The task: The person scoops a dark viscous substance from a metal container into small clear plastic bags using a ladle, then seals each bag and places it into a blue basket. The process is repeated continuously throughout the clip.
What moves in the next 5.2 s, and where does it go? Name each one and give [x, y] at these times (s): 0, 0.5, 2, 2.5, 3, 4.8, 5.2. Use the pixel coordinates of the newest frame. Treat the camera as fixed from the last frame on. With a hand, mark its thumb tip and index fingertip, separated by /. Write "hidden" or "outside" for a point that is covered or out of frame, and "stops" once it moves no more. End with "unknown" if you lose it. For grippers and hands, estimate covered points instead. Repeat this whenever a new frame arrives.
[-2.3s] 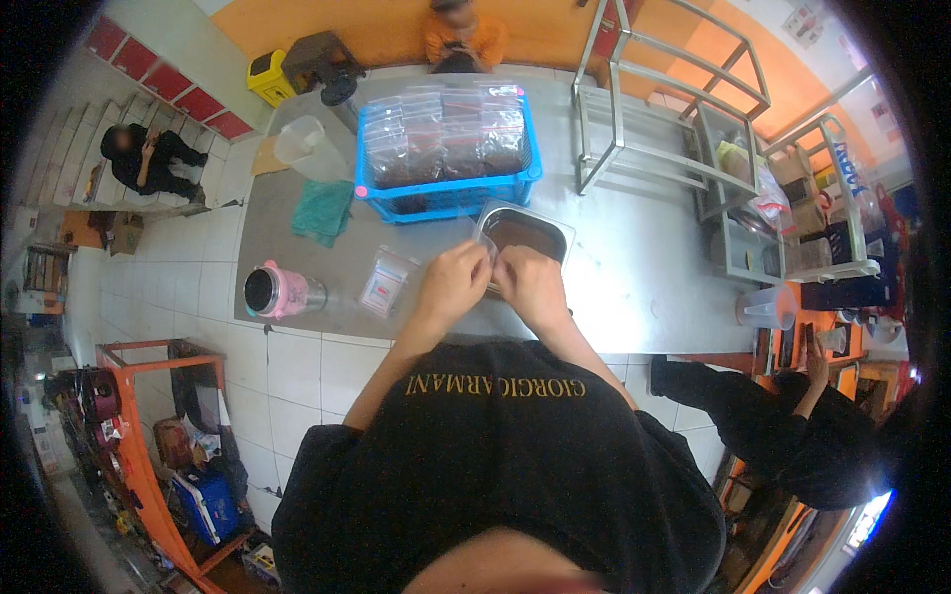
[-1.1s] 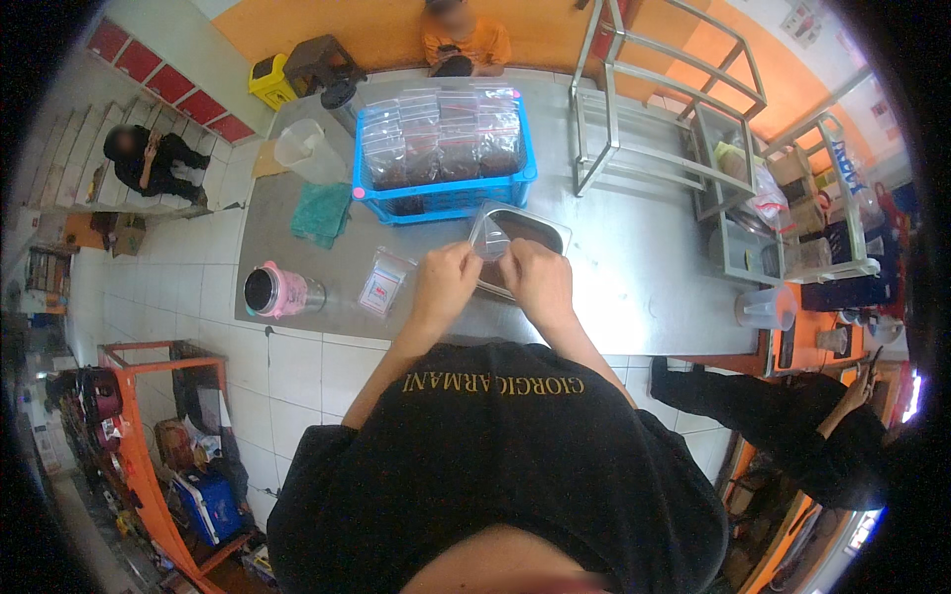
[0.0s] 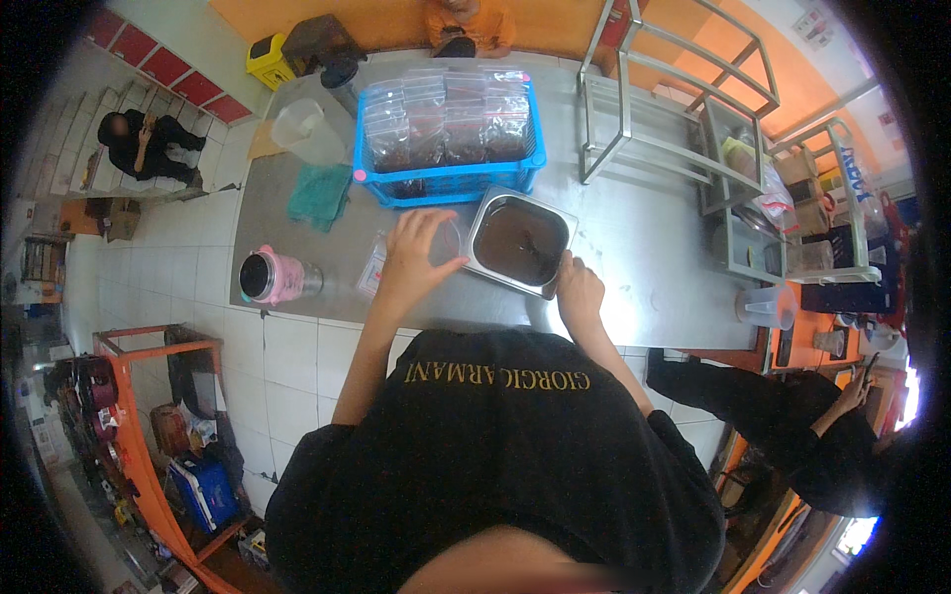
black long-handled ladle: [547, 263] [535, 260] [548, 207] [545, 213] [551, 213] [540, 235] [540, 235]
small clear zip bag: [444, 242] [447, 237] [489, 229] [484, 234] [474, 233] [432, 298] [428, 292]
clear plastic packet with label: [374, 267] [374, 267] [374, 267] [374, 267] [374, 267] [389, 262] [402, 260]
left hand: [462, 260]/[453, 216] [464, 254]/[450, 206] [499, 252]/[478, 198] [500, 252]/[482, 195] [485, 245]/[475, 215] [402, 279]/[374, 254] [410, 274]/[386, 249]
right hand: [563, 274]/[568, 262] [547, 268]/[547, 258] [601, 221]/[602, 210] [598, 220]/[594, 209] [587, 233]/[585, 233] [434, 287]/[422, 274] [423, 258]/[414, 244]

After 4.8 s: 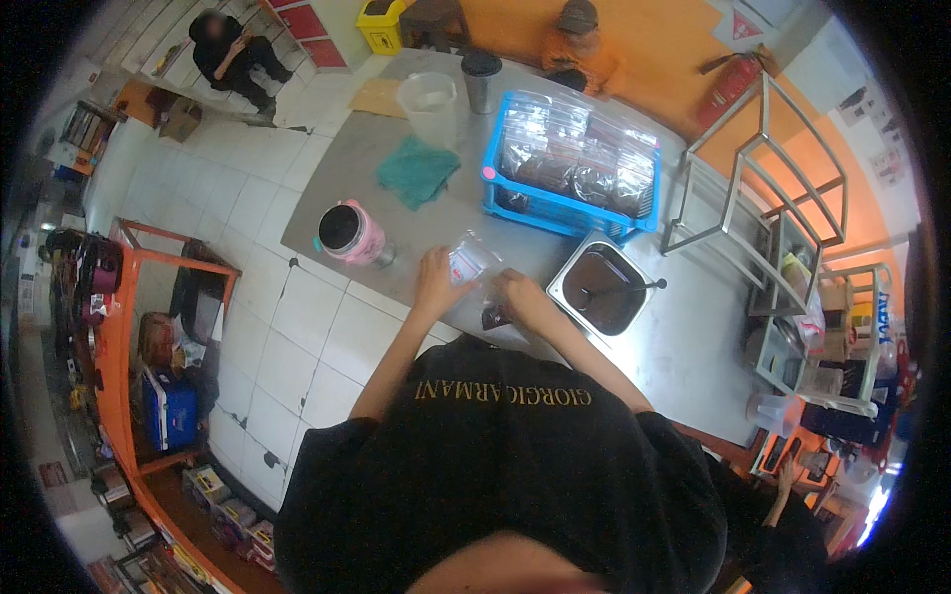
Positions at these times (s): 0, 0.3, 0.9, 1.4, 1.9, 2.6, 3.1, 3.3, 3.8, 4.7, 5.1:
small clear zip bag: [495, 312] [492, 305] [492, 307] [500, 313] [504, 297] [474, 238] stops
clear plastic packet with label: [467, 263] [478, 266] [465, 281] [467, 280] [467, 280] [458, 291] [461, 289] [464, 293] [471, 290] [448, 272] [432, 278]
green cloth: [416, 171] [416, 171] [416, 171] [420, 168] [448, 200] stops
left hand: [472, 283]/[453, 249] [478, 281]/[464, 249] [471, 276]/[459, 254] [448, 210]/[442, 191] [475, 264]/[464, 236] [463, 309]/[449, 274] [469, 304]/[452, 270] [474, 306]/[456, 274] [479, 306]/[462, 271] [450, 291]/[445, 258] [486, 281]/[478, 254]
right hand: [504, 302]/[497, 286] [500, 271]/[495, 254] [499, 292]/[501, 285] [506, 316]/[506, 309] [509, 301]/[512, 294] [485, 230]/[486, 219] [485, 276]/[476, 273] [477, 286]/[473, 281] [476, 288]/[476, 281] [512, 269]/[515, 270] [515, 281]/[518, 262]

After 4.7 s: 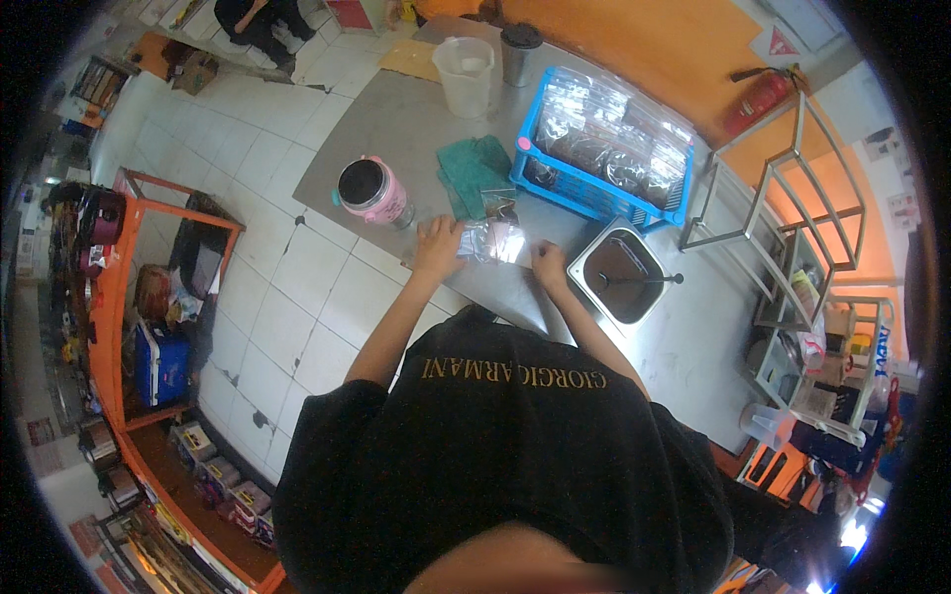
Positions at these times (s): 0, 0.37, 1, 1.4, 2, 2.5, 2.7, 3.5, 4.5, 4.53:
small clear zip bag: hidden hidden [563, 254] [568, 268] [562, 252] [570, 265] [571, 266] [570, 270] [602, 271] [603, 273]
stack of empty clear zip bags: [504, 242] [506, 241] [525, 253] [518, 260] [491, 248] stops
left hand: [464, 261]/[463, 226] [504, 254]/[498, 226] [525, 263]/[533, 231] [510, 272]/[521, 238] [545, 245]/[553, 237] [567, 262]/[566, 252] [567, 270]/[571, 260] [567, 273]/[569, 263] [576, 260]/[566, 229] [580, 261]/[570, 228]
right hand: [529, 245]/[532, 247] [532, 257]/[536, 238] [583, 254]/[573, 238] [585, 267]/[574, 253] [588, 257]/[577, 239] [565, 267]/[571, 267] [570, 265]/[568, 266] [571, 277]/[573, 272] [620, 278]/[634, 262] [622, 282]/[636, 267]

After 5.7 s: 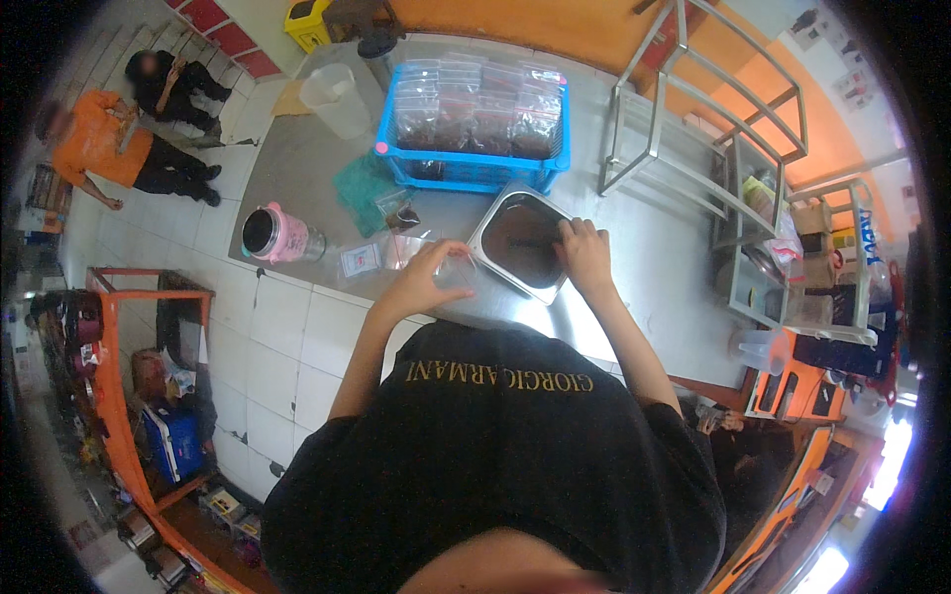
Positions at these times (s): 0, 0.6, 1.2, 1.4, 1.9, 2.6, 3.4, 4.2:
black long-handled ladle: [541, 245] [539, 259] [578, 203] [584, 191] [573, 194] [568, 192] [589, 238] [589, 238]
small clear zip bag: [453, 270] [449, 236] [477, 214] [488, 219] [507, 222] [507, 219] [514, 240] [455, 242]
left hand: [471, 295]/[465, 253] [463, 257]/[456, 214] [491, 237]/[482, 193] [503, 240]/[493, 194] [515, 244]/[500, 190] [516, 242]/[503, 193] [493, 245]/[494, 231] [447, 240]/[444, 205]
right hand: [561, 247]/[565, 230] [561, 264]/[563, 259] [629, 222]/[630, 222] [637, 215]/[640, 208] [627, 217]/[635, 206] [618, 217]/[619, 212] [543, 253]/[545, 230] [465, 248]/[467, 237]

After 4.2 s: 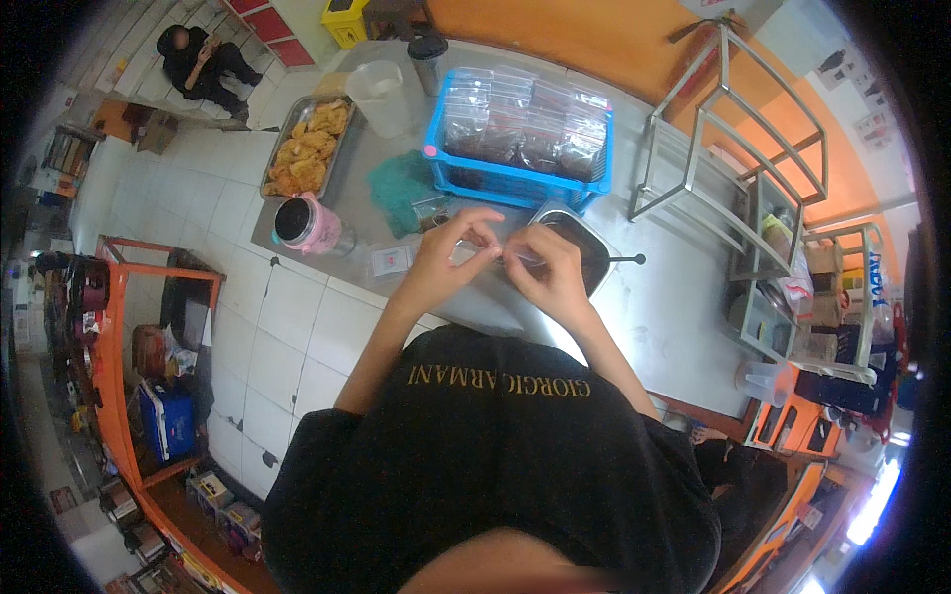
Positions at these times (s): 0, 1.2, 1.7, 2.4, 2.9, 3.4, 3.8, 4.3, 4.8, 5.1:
small clear zip bag: [502, 254] [441, 216] stops
small clear zip bag: hidden hidden [462, 251] [504, 241] [541, 245] [560, 250] [559, 257] [561, 276] [555, 264] [544, 264]
stack of empty clear zip bags: hidden [456, 262] [447, 260] [426, 269] stops
left hand: [492, 251]/[494, 216] [448, 249]/[452, 236] [449, 274]/[456, 258] [488, 255]/[493, 242] [536, 264]/[534, 254] [549, 259]/[538, 258] [549, 248]/[534, 219] [557, 300]/[574, 249] [558, 289]/[563, 244] [548, 291]/[553, 240]
right hand: [510, 260]/[513, 250] [472, 240]/[476, 240] [469, 251]/[474, 238] [506, 233]/[517, 234] [543, 256]/[541, 257] [570, 264]/[575, 266] [587, 261]/[597, 252] [561, 285]/[570, 261] [608, 252]/[615, 248] [617, 261]/[630, 251]

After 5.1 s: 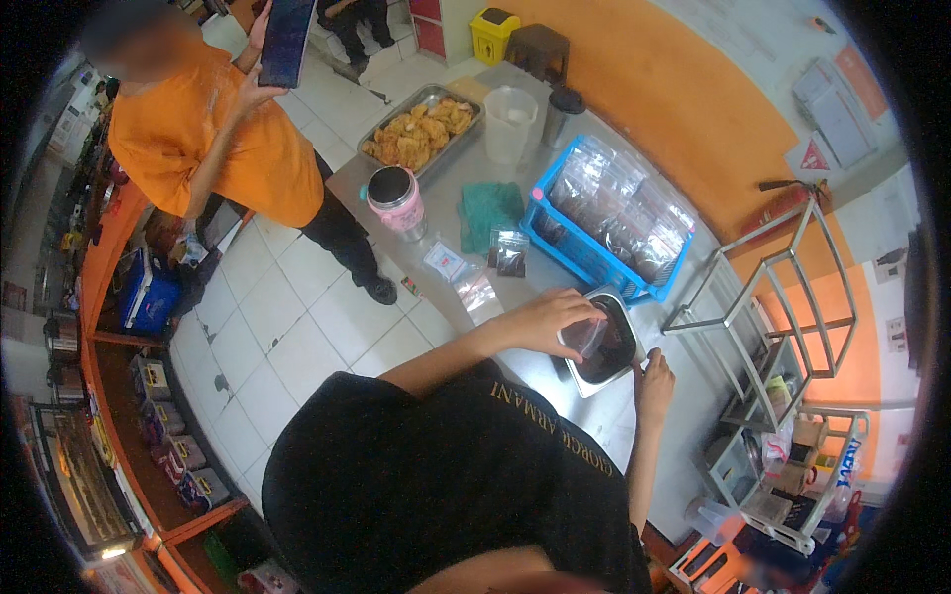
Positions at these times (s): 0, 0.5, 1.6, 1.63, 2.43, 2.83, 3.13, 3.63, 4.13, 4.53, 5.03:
black long-handled ladle: [633, 361] [595, 349] [651, 341] [652, 339] [649, 330] [648, 326] [643, 325] [610, 372] [619, 379] [628, 387] [628, 387]
small clear zip bag: [584, 336] [564, 308] [581, 298] [582, 300] [594, 313] [594, 312] [592, 307] [592, 315] [589, 333] [568, 325] [540, 307]
left hand: [577, 360]/[602, 319] [561, 331]/[583, 292] [581, 318]/[596, 280] [582, 321]/[598, 282] [597, 333]/[601, 289] [596, 332]/[599, 287] [592, 329]/[601, 289] [585, 323]/[589, 316] [579, 326]/[595, 311] [562, 313]/[584, 290] [536, 300]/[554, 278]
right hand: [637, 361]/[652, 357] [612, 366]/[617, 363] [683, 379]/[684, 378] [688, 379]/[689, 378] [682, 370]/[691, 363] [675, 366]/[681, 360] [664, 366]/[657, 366] [631, 383]/[639, 369] [605, 349]/[611, 340] [587, 340]/[589, 336] [550, 318]/[558, 313]

